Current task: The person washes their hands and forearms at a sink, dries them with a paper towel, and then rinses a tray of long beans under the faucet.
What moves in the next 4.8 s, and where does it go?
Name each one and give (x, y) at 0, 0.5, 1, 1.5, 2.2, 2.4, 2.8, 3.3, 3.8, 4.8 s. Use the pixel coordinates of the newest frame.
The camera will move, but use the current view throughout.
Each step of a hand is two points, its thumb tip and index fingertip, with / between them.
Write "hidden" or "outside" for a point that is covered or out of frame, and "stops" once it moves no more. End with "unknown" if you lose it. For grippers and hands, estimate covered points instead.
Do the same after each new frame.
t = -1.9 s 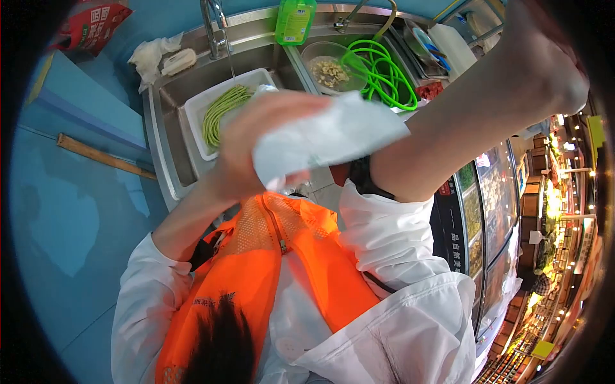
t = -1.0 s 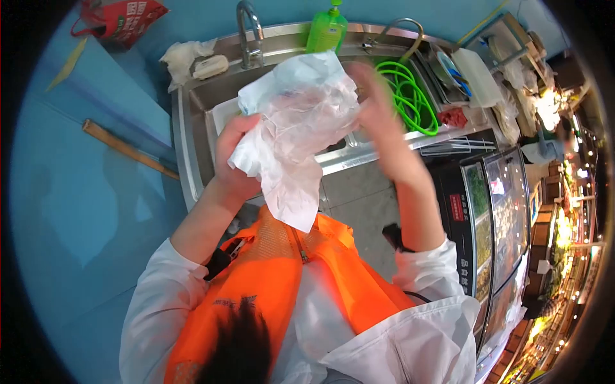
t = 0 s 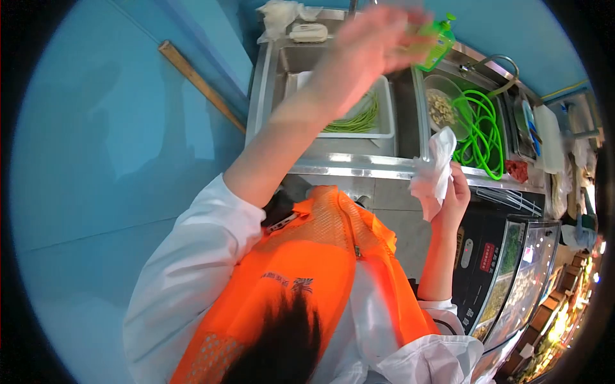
white paper towel: (433, 173) (313, 188) (401, 148) (391, 167) (313, 187) (318, 193) (404, 169) (408, 170) (333, 188) (414, 85)
left hand: (397, 36)/(415, 25) (327, 148)/(323, 143) unknown
right hand: (442, 174)/(439, 166) (339, 197)/(330, 171) (403, 154)/(402, 136) (393, 158)/(384, 145) (350, 194)/(342, 169) (336, 202)/(327, 186) (402, 167)/(410, 144) (422, 169)/(423, 140) (351, 175)/(334, 155) (418, 89)/(395, 87)

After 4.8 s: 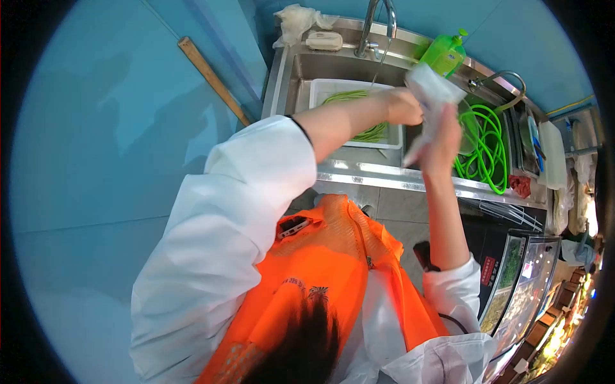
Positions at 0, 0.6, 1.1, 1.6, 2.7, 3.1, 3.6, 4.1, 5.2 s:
white paper towel: (430, 101) (285, 166) (281, 124) (328, 126) (398, 98) (399, 165) (470, 156) (424, 127) (428, 180)
left hand: (409, 125)/(411, 123) (395, 133)/(397, 130) (393, 148)/(395, 143) (400, 160)/(402, 154) (396, 102)/(400, 101) (397, 179)/(388, 177) (424, 135)/(460, 149) (400, 121)/(436, 139) (390, 216)/(424, 200)
right hand: (434, 105)/(412, 101) (254, 229)/(266, 214) (286, 138)/(296, 148) (337, 119)/(343, 134) (418, 152)/(422, 140) (391, 201)/(391, 190) (478, 138)/(445, 93) (415, 142)/(423, 135) (458, 161)/(454, 174)

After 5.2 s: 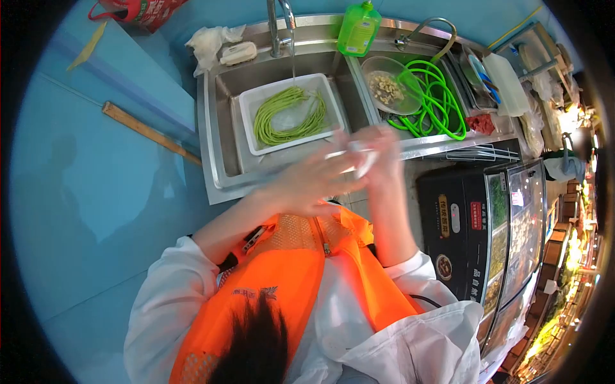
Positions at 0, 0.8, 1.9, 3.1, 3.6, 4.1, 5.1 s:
white paper towel: (361, 158) (298, 190) (287, 153) (298, 134) (333, 148) (299, 145) (306, 168)
left hand: (335, 208)/(362, 181) (300, 235)/(309, 221) (216, 139)/(255, 101) (257, 129)/(283, 118) (282, 120)/(324, 124) (296, 143)/(312, 129) (323, 185)/(324, 174)
right hand: (389, 127)/(388, 143) (298, 197)/(312, 203) (293, 166)/(286, 152) (310, 169)/(302, 145) (326, 137)/(294, 105) (323, 181)/(332, 108) (309, 195)/(320, 126)

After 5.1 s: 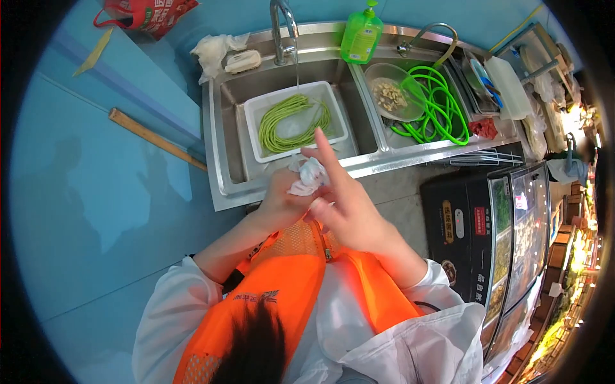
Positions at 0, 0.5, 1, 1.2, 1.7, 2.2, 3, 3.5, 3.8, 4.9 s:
white paper towel: (309, 176) (331, 179) (359, 181) (352, 190) (360, 217) (360, 199) (354, 172) (299, 169) (321, 164) (371, 155)
left hand: (326, 193)/(327, 181) (328, 196)/(334, 185) (356, 219)/(362, 215) (359, 221)/(367, 211) (340, 207)/(355, 200) (338, 196)/(352, 184) (342, 216)/(362, 196) (315, 185)/(324, 164) outside (370, 160)/(365, 148)
right hand: (313, 202)/(323, 135) (323, 195)/(322, 149) (393, 159)/(300, 155) (387, 211)/(308, 173) (324, 174)/(321, 148) (334, 150)/(333, 125) (374, 151)/(363, 180) (368, 171)/(318, 173) (367, 162)/(319, 165) (430, 163)/(428, 145)

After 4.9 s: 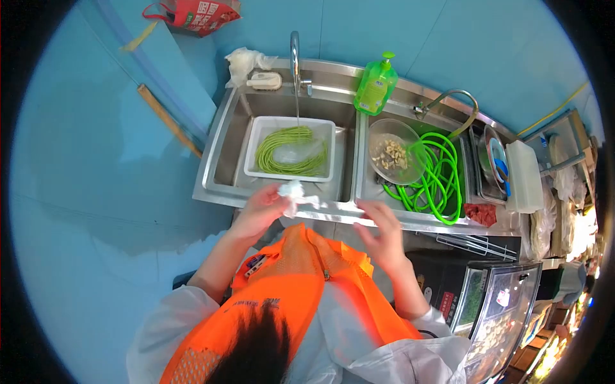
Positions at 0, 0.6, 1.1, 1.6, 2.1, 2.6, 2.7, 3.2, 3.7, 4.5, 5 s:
white paper towel: (296, 196) (335, 116) (317, 105) (320, 99) (317, 103) (321, 94) (321, 93) (317, 102) (318, 104) (316, 108) (341, 129)
left hand: (290, 200)/(295, 189) (242, 186)/(246, 178) (198, 189)/(205, 191) (205, 183)/(212, 186) (211, 186)/(216, 189) (212, 184)/(217, 186) (211, 185)/(216, 186) (212, 185)/(217, 186) (212, 185)/(217, 186) (206, 191)/(212, 190) (220, 205)/(225, 199)
right hand: (358, 224)/(358, 205) (333, 113)/(335, 113) (312, 94)/(312, 98) (311, 89)/(312, 91) (310, 93)/(311, 97) (311, 84)/(312, 88) (312, 82)/(312, 86) (310, 92)/(312, 96) (310, 94)/(312, 98) (316, 101)/(314, 105) (342, 126)/(344, 123)

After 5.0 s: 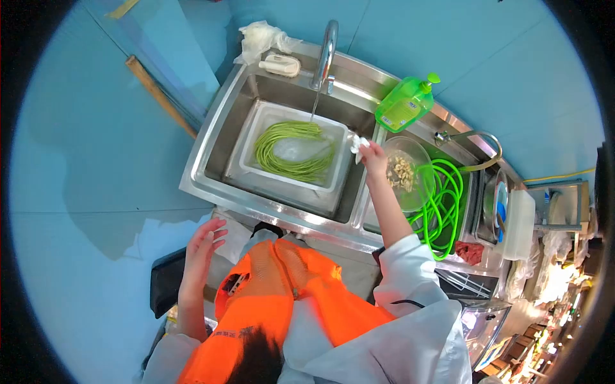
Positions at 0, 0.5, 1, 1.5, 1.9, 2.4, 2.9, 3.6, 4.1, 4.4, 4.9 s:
white paper towel: (358, 147) (328, 83) (337, 87) (360, 141) (403, 240) (403, 259) (400, 250) (401, 245) (402, 242) (397, 286) hidden
left hand: (211, 232)/(217, 219) (179, 218)/(184, 212) (188, 193)/(194, 190) (200, 229)/(204, 225) (232, 289)/(230, 288) (262, 274)/(255, 274) (268, 306)/(273, 305) (264, 277)/(377, 252) (263, 248)/(351, 218) (272, 253)/(339, 198) (276, 268)/(319, 198)
right hand: (360, 145)/(362, 140) (332, 84)/(332, 78) (340, 91)/(343, 88) (367, 144)/(367, 137) (404, 245)/(401, 240) (405, 263)/(402, 259) (403, 256)/(400, 252) (403, 251)/(399, 248) (405, 248)/(401, 244) (405, 291)/(412, 274) (361, 301)/(345, 285)

